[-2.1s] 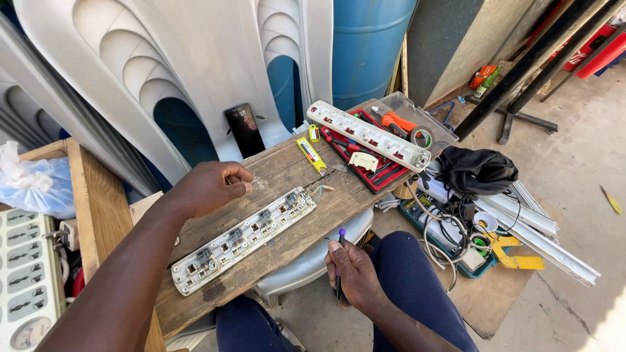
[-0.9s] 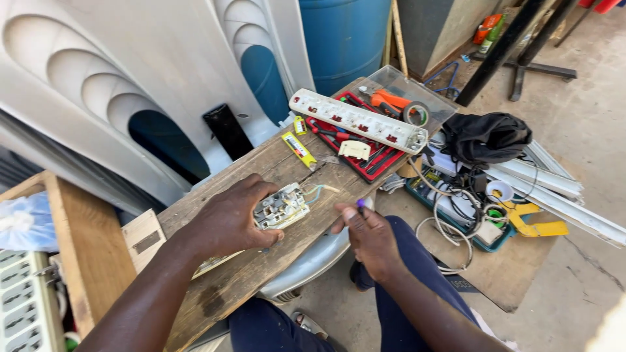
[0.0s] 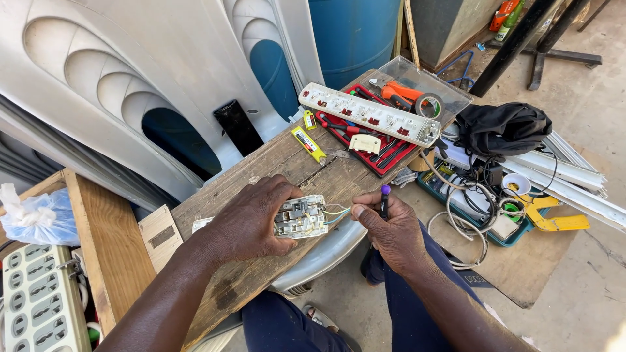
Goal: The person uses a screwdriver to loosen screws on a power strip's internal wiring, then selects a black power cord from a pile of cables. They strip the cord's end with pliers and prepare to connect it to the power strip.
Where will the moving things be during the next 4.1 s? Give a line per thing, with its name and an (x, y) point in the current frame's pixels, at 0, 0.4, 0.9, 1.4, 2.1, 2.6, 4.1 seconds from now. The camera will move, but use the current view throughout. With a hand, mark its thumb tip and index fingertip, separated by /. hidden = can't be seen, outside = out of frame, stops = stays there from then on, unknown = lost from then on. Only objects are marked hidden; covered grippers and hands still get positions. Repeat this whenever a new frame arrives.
opened cream power strip base with exposed wiring: (269, 222) (269, 224) (268, 222) (268, 221) (267, 224) (257, 236) (241, 237)
small purple and black screwdriver: (383, 211) (381, 213) (389, 208) (382, 211) (381, 212) (377, 216) (365, 223)
left hand: (295, 243)/(302, 198) (296, 246)/(302, 201) (297, 243)/(301, 198) (298, 241)/(301, 197) (300, 240)/(300, 198) (296, 240)/(291, 201) (264, 209)/(279, 187)
right hand: (356, 208)/(357, 200) (357, 205)/(359, 198) (363, 206)/(362, 197) (355, 212)/(355, 199) (355, 210)/(354, 198) (356, 210)/(351, 197) (346, 217)/(340, 208)

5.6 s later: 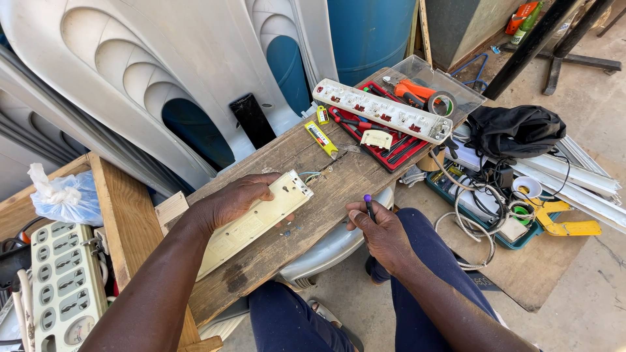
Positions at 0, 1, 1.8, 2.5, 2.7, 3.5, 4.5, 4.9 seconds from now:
opened cream power strip base with exposed wiring: (248, 228) (256, 234) (262, 220) (251, 220) (253, 222) (257, 221) stops
small purple and black screwdriver: (373, 219) (370, 228) (362, 206) (341, 204) (336, 204) (331, 207) (334, 208) (336, 210)
left hand: (271, 199)/(300, 187) (302, 222)/(296, 163) (306, 207)/(305, 169) (293, 189)/(300, 169) (294, 193)/(300, 173) (303, 193)/(309, 171) (312, 194)/(319, 173) (313, 197)/(322, 174)
right hand: (355, 212)/(346, 206) (378, 200)/(351, 210) (369, 203)/(365, 203) (349, 211)/(342, 200) (343, 209)/(335, 201) (340, 208)/(324, 206) (338, 208)/(326, 215) (341, 204)/(327, 211)

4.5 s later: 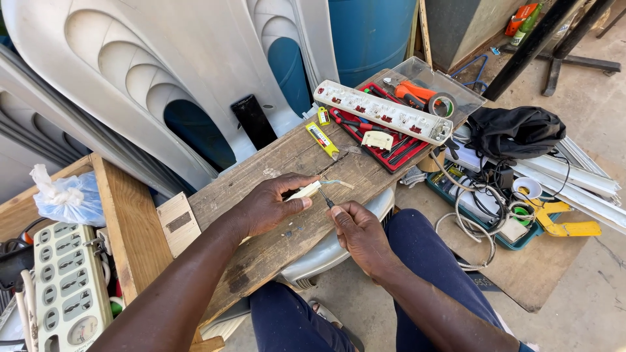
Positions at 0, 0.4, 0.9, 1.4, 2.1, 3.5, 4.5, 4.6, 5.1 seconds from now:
opened cream power strip base with exposed wiring: (260, 221) (263, 222) (264, 221) (264, 222) (264, 222) (258, 222) (274, 233) (273, 234) (273, 228)
small purple and black screwdriver: (335, 208) (337, 210) (337, 209) (345, 212) (359, 195) (356, 195) (365, 192) stops
left hand: (313, 194)/(319, 173) (314, 197)/(323, 174) (315, 196)/(324, 173) (316, 196)/(325, 173) (313, 225)/(324, 188) (305, 194)/(313, 183) (332, 205)/(338, 193) (329, 203)/(335, 192) (323, 186)/(328, 179)
right hand: (339, 208)/(326, 215) (342, 204)/(328, 211) (343, 203)/(331, 212) (333, 210)/(343, 210) (339, 193)/(334, 197) (340, 196)/(340, 190) (345, 202)/(345, 196) (345, 199)/(344, 195) (350, 192)/(348, 195)

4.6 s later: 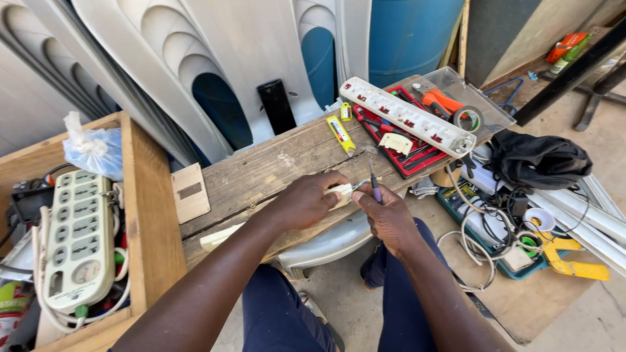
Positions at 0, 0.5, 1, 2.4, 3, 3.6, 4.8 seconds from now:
opened cream power strip base with exposed wiring: (279, 217) (280, 211) (278, 211) (254, 215) stops
small purple and black screwdriver: (377, 193) (376, 189) (372, 195) (339, 190) stops
left hand: (339, 195)/(347, 186) (336, 179)/(342, 174) (338, 191)/(340, 178) (310, 181)/(309, 169) stops
right hand: (355, 196)/(355, 191) (361, 190)/(358, 193) (371, 199)/(369, 184) (340, 190)/(335, 191) (338, 186)/(335, 197) (335, 184)/(335, 197) (333, 177)/(333, 185)

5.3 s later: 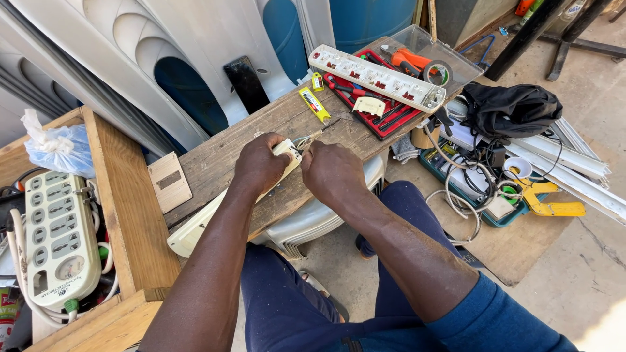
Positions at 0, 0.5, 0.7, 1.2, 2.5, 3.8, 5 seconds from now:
opened cream power strip base with exposed wiring: (237, 198) (235, 198) (235, 198) (235, 197) (236, 199) (236, 199) (251, 198)
left hand: (288, 157)/(288, 146) (289, 157)/(288, 145) (289, 157)/(288, 145) (289, 157)/(289, 145) (290, 157)/(290, 145) (290, 157)/(289, 146) (314, 175)/(310, 168)
right hand: (310, 154)/(314, 161) (310, 151)/(316, 157) (306, 155)/(307, 152) (304, 156)/(308, 154) (302, 150)/(320, 161) (318, 166)/(325, 161) (322, 165)/(322, 164)

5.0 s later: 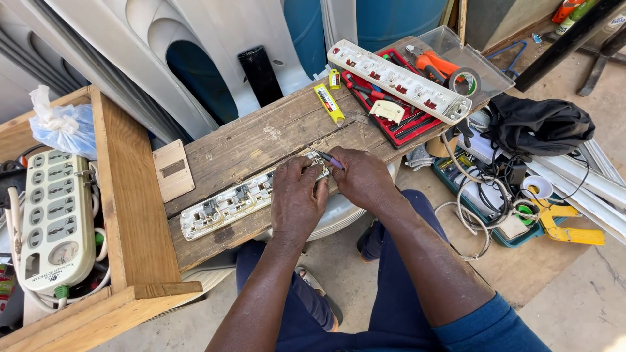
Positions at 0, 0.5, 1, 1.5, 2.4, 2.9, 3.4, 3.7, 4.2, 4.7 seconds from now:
opened cream power strip base with exposed wiring: (254, 196) (255, 196) (253, 197) (254, 197) (257, 192) (211, 211) (208, 217) (238, 199) (246, 196) (245, 194)
small purple and black screwdriver: (335, 163) (336, 160) (355, 155) (356, 153) (370, 148) (370, 149) (370, 150) (369, 150) (360, 152) (341, 149)
left hand: (322, 178)/(319, 170) (321, 177)/(319, 168) (321, 178)/(318, 168) (318, 179)/(318, 163) (294, 187)/(300, 163) (222, 239)/(226, 182) (222, 247)/(219, 186) (277, 212)/(277, 163) (312, 176)/(305, 149) (305, 178)/(296, 149)
right hand: (331, 169)/(331, 167) (333, 166)/(332, 166) (350, 162)/(347, 157) (349, 166)/(344, 159) (357, 152)/(355, 142) (355, 154)/(354, 145) (355, 154)/(353, 148) (354, 154)/(353, 147) (352, 157)/(355, 147) (343, 156)/(338, 148)

